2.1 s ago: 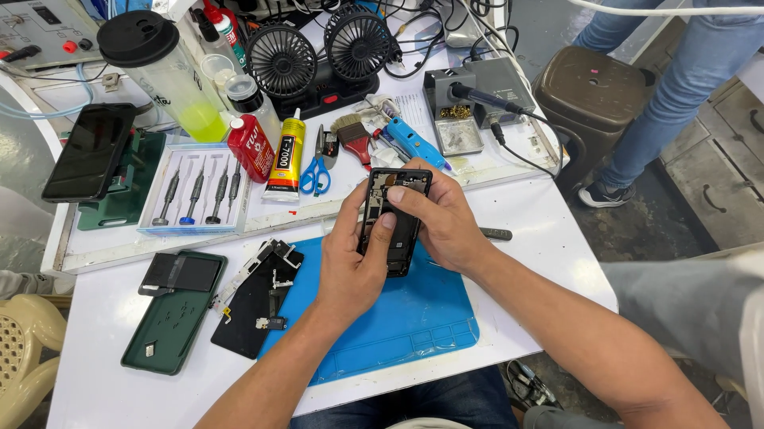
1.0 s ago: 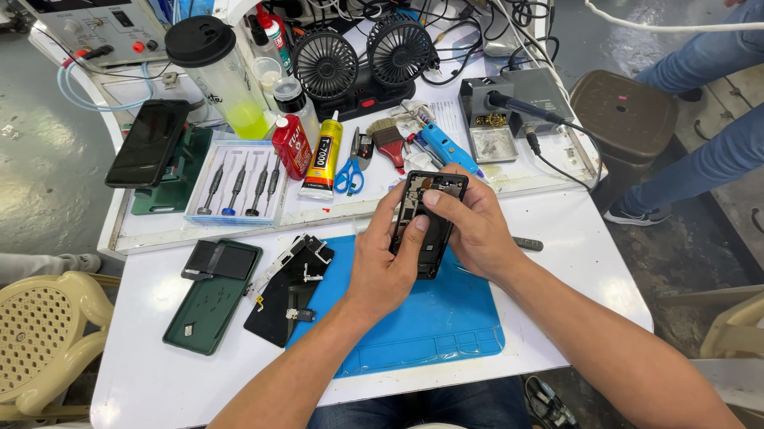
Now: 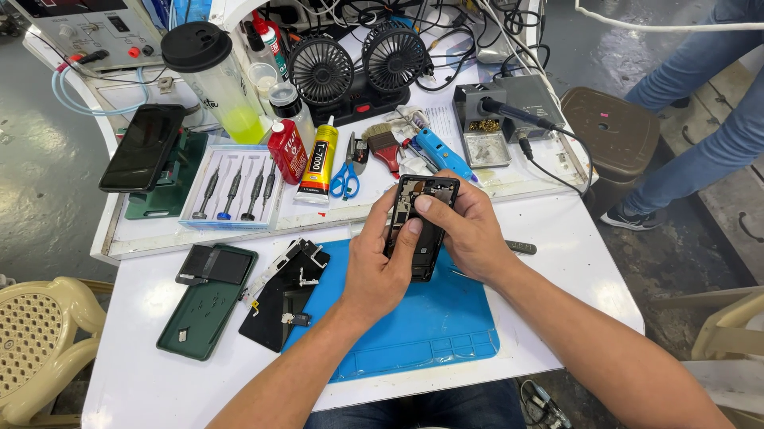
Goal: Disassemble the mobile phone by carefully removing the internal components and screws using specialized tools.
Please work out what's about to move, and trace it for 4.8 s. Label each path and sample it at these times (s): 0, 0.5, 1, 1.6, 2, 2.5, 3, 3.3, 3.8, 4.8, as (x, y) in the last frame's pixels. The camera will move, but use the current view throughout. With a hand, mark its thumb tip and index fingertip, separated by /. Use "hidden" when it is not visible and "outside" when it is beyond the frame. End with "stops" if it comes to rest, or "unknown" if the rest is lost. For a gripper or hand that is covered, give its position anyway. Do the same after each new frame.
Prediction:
opened black smartphone: (420, 228) (417, 229) (416, 232) (418, 233) (418, 232) (418, 233) (417, 233) (409, 226) (407, 224) (389, 190)
left hand: (411, 223)/(407, 182) (409, 223)/(405, 181) (407, 224)/(405, 183) (408, 225)/(406, 182) (408, 225)/(406, 184) (409, 224)/(405, 183) (411, 226)/(407, 185) (399, 216)/(393, 177) (399, 215)/(392, 176) (412, 219)/(368, 165)
right hand: (417, 198)/(419, 200) (416, 201)/(421, 201) (415, 201)/(418, 204) (415, 201)/(418, 203) (414, 200)/(418, 203) (415, 201)/(418, 203) (417, 198)/(421, 205) (420, 186)/(408, 188) (423, 187)/(411, 186) (475, 162)/(453, 156)

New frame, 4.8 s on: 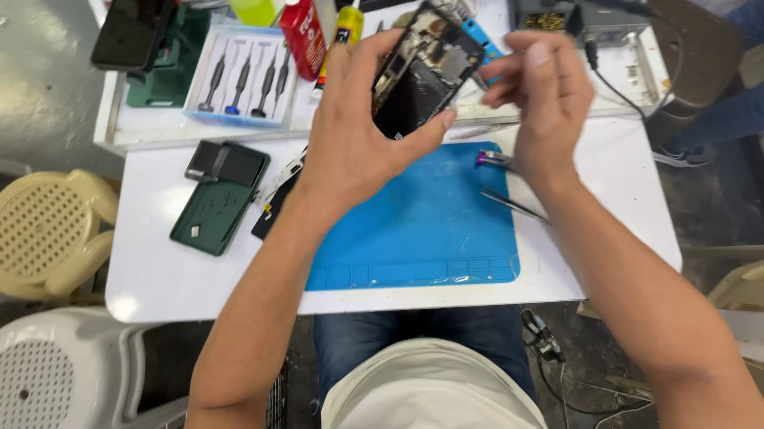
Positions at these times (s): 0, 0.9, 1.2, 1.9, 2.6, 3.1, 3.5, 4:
opened black smartphone: (424, 77) (403, 220) stops
small silver metal bracket: hidden (326, 184) (333, 185) (366, 173) (402, 163) (410, 198) (424, 209) hidden
left hand: (448, 117)/(401, 40) (322, 187)/(323, 177) (321, 187)/(321, 180) (354, 184)/(349, 177) (385, 163)/(388, 147) (388, 207)/(400, 199) (406, 227)/(419, 223) (429, 238)/(439, 243)
right hand: (539, 50)/(508, 44) (466, 79)/(457, 84) (462, 86)/(452, 90) (487, 94)/(499, 50) (408, 141)/(399, 147) (401, 179)/(408, 191) (400, 189)/(407, 198) (412, 142)/(417, 151)

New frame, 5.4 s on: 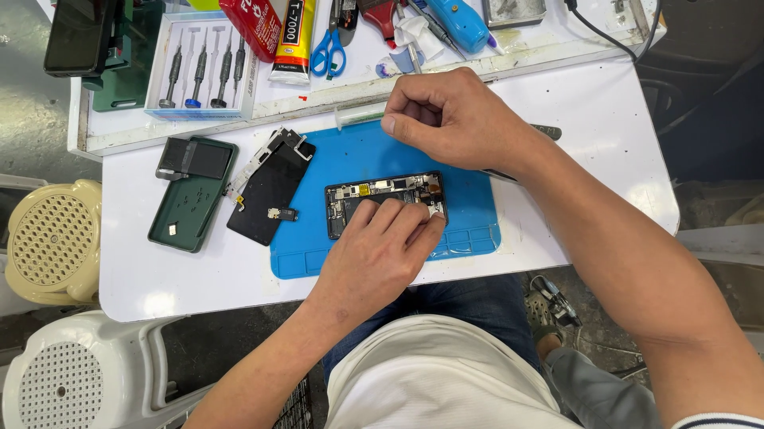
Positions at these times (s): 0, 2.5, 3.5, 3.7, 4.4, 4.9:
purple-capped precision screwdriver: hidden (478, 128) (478, 128) (478, 128) (534, 129) (524, 167)
left hand: (424, 221)/(434, 217) (434, 243)/(430, 212) (431, 240)/(425, 214) stops
right hand: (384, 123)/(390, 132) (671, 312)/(644, 283) (508, 141)/(502, 116) (491, 140)/(488, 119) (515, 144)/(540, 114) (508, 172)/(554, 127)

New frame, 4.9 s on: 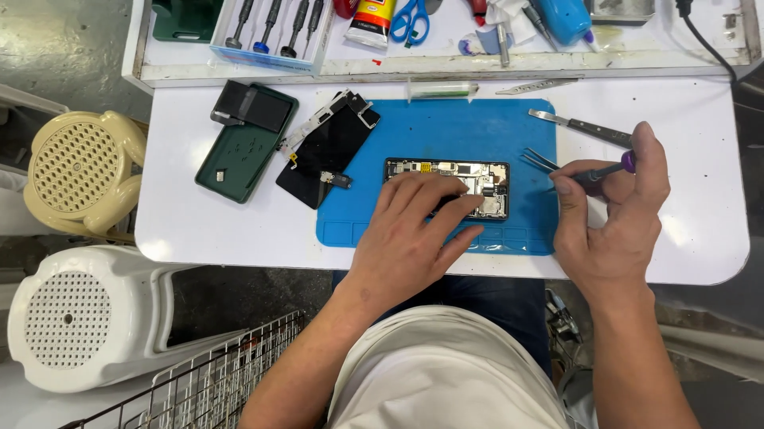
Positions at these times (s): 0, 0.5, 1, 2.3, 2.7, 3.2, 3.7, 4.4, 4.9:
purple-capped precision screwdriver: (599, 173) (596, 171) (593, 173) (594, 168) (596, 167) (597, 169) (613, 165) (594, 188) (581, 192)
left hand: (482, 227)/(476, 203) (481, 222)/(481, 166) (454, 210)/(451, 181) (233, 149)/(228, 150) (257, 139)/(246, 145) (240, 134)/(233, 145) (355, 175)/(358, 160) (501, 215)/(510, 183) (501, 213)/(509, 183)
right hand: (571, 177)/(644, 135) (564, 181)/(634, 130) (564, 183)/(634, 133) (562, 179)/(637, 121) (561, 179)/(636, 122) (564, 181)/(636, 123) (572, 174)/(663, 119) (543, 202)/(645, 144) (532, 206)/(619, 153)

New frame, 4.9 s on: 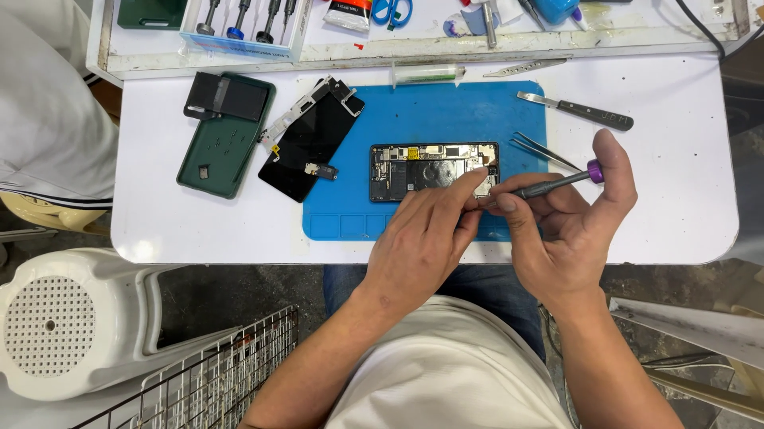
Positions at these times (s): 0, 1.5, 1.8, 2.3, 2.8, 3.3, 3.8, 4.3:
purple-capped precision screwdriver: (554, 185) (566, 148) (554, 150) (544, 158) (531, 160) (524, 159) (517, 159) (505, 168)
left hand: (477, 207)/(483, 176) (465, 203)/(483, 191) (455, 203)/(485, 190) (451, 204)/(481, 191) stops
right hand: (507, 199)/(591, 142) (524, 163)/(617, 96) (516, 167)/(597, 101) (511, 173)/(585, 112) (504, 174)/(560, 114) (496, 173)/(544, 115) (510, 157)/(527, 123) (523, 151)/(524, 128)

